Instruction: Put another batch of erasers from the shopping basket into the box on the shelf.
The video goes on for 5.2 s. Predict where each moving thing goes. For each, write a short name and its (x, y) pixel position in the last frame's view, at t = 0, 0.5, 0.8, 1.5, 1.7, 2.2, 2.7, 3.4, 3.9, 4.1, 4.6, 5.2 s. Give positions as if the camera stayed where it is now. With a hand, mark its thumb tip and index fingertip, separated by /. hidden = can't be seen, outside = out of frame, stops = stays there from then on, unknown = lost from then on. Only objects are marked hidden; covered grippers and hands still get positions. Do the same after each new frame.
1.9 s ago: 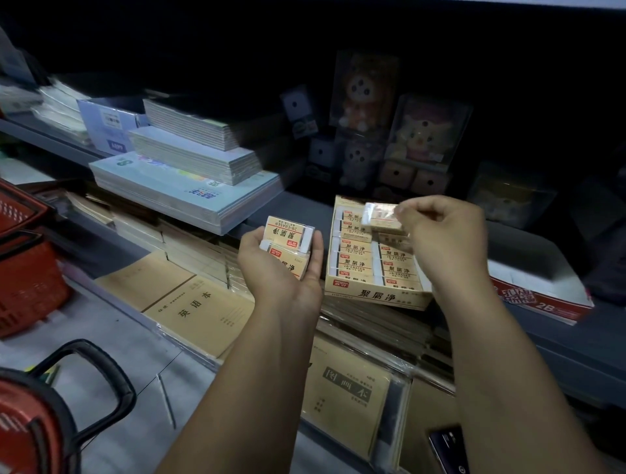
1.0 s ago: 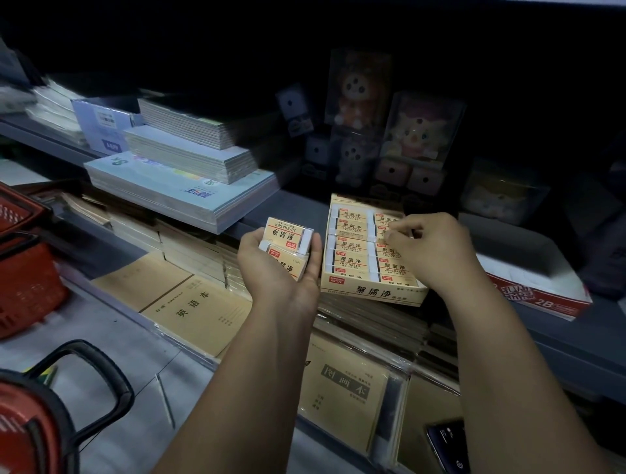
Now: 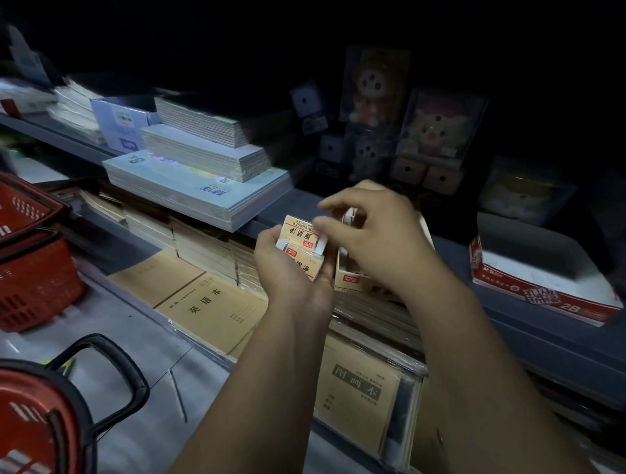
yellow-sleeved eraser: (303, 234) (317, 220) (377, 217) (364, 242) (362, 240) hidden hidden (364, 238) stops
yellow-sleeved eraser: hidden (298, 234) (305, 236) (307, 236) (306, 237) (307, 233) (316, 218) (415, 227) (411, 242) (411, 242) (407, 246) hidden
left hand: (290, 226)/(310, 219) (291, 229)/(308, 218) (290, 228)/(308, 225) (294, 228)/(309, 227) (293, 228)/(310, 227) (295, 229)/(312, 228) (293, 227)/(313, 221) (303, 234)/(312, 235) (300, 238)/(309, 237) (301, 237)/(311, 238) (302, 236)/(311, 237) (299, 237)/(314, 231)
right hand: (314, 217)/(315, 206) (319, 212)/(324, 212) (382, 214)/(383, 196) (365, 243)/(374, 237) (367, 243)/(375, 241) (301, 233)/(306, 211) (316, 215)/(325, 214) (423, 219)/(427, 201) (399, 238)/(417, 221) (401, 245)/(418, 226) (409, 248)/(410, 248) (315, 228)/(318, 217)

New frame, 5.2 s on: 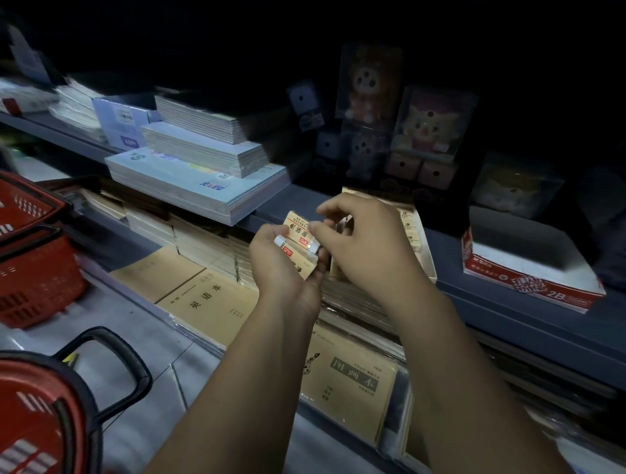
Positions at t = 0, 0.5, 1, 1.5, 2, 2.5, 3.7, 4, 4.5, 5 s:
yellow-sleeved eraser: (301, 231) (324, 213) (356, 236) (360, 244) (357, 245) hidden (357, 244) stops
yellow-sleeved eraser: (296, 256) (295, 251) (298, 253) (300, 254) (297, 254) (288, 242) (402, 232) (406, 252) stops
left hand: (296, 229)/(310, 224) (296, 219)/(308, 220) (294, 222)/(308, 223) (293, 224)/(308, 224) (288, 223)/(302, 225) (269, 211)/(292, 218) (288, 238)/(299, 230) stops
right hand: (311, 221)/(314, 210) (329, 203)/(329, 185) (369, 226)/(375, 225) (367, 259)/(359, 235) (362, 255)/(368, 251) (290, 255)/(292, 237) (413, 218)/(405, 220) (409, 241)/(404, 243) (396, 257)/(396, 250) (366, 257)/(389, 252)

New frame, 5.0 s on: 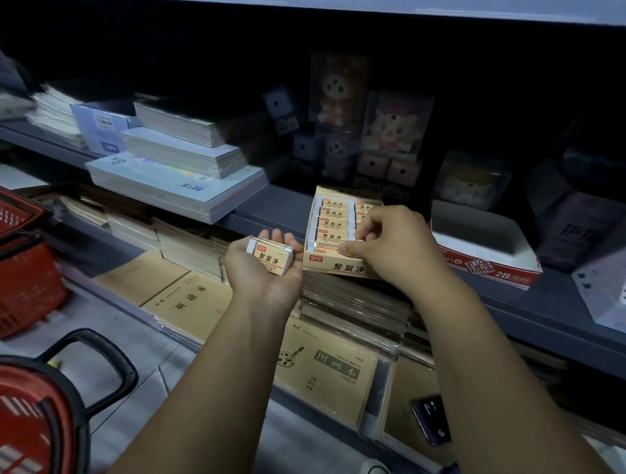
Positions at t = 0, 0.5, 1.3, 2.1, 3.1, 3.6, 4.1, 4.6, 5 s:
yellow-sleeved eraser: (270, 255) (263, 247) (277, 221) (340, 245) (329, 247) stops
yellow-sleeved eraser: hidden hidden hidden (276, 231) (279, 220) (278, 210) (315, 200) (356, 222) (372, 245)
yellow-sleeved eraser: hidden hidden hidden hidden hidden hidden (277, 218) (277, 225) (276, 234)
left hand: (264, 235)/(275, 227) (257, 227)/(267, 219) (270, 225)/(294, 206) (278, 232)/(277, 229) (285, 226)/(282, 224) (273, 218)/(275, 214) (278, 225)/(278, 222) (281, 229)/(278, 229) (282, 234)/(281, 239)
right hand: (336, 248)/(356, 242) (265, 234)/(275, 231) (274, 214)/(282, 215) (339, 228)/(336, 234) (332, 218)/(328, 226) (279, 217)/(284, 206) (314, 213)/(313, 205) (368, 209)/(366, 212) (378, 230)/(385, 230)

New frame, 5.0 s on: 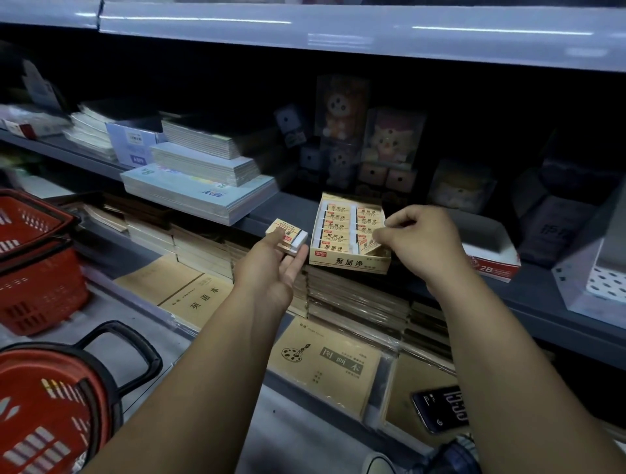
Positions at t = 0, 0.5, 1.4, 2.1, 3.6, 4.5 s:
yellow eraser display box: (351, 234) (351, 234) (351, 234) (351, 234) (351, 234) (346, 245)
yellow-sleeved eraser: (287, 234) (289, 230) (323, 220) (349, 200) (372, 201) (361, 212)
yellow-sleeved eraser: hidden hidden (303, 225) (304, 205) (337, 203) (331, 210)
left hand: (292, 233)/(290, 238) (293, 230)/(292, 235) (306, 227)/(314, 220) (302, 209)/(303, 199) (324, 212)/(321, 201) (326, 214)/(324, 199)
right hand: (375, 229)/(380, 229) (374, 246)/(377, 249) (326, 216)/(325, 202) (360, 200)/(362, 199) (384, 195)/(388, 204) (354, 222)/(362, 206)

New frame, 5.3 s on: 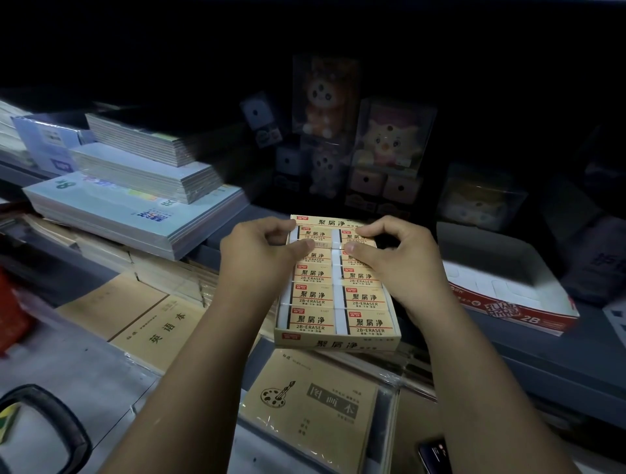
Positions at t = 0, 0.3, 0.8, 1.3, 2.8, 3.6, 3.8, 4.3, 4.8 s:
left hand: (308, 240)/(296, 221) (308, 237)/(295, 218) (300, 226)/(298, 226) (302, 231)/(297, 228) (306, 241)/(297, 220) (302, 248)/(305, 231) (296, 254)/(301, 237) (300, 291)/(302, 263) (298, 347)/(297, 271)
right hand: (347, 245)/(357, 238) (359, 236)/(351, 236) (358, 243)/(356, 232) (354, 241)/(353, 230) (355, 245)/(360, 229) (356, 238)/(371, 231) (361, 244)/(371, 239) (373, 271)/(371, 274) (358, 366)/(354, 285)

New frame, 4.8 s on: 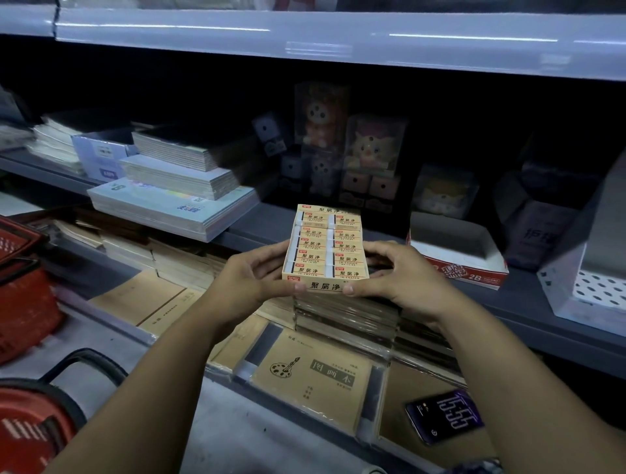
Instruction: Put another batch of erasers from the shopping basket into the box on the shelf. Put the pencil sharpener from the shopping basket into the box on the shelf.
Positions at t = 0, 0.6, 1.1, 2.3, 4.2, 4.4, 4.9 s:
yellow eraser display box: (328, 248) (304, 230) (280, 207) (261, 212) hidden hidden hidden
left hand: (302, 293)/(300, 243) (273, 256)/(267, 237) (256, 236)/(247, 220) (203, 287)/(197, 247) unknown
right hand: (343, 297)/(341, 250) (318, 259)/(328, 230) (290, 232)/(300, 211) (260, 270)/(263, 231) outside outside outside

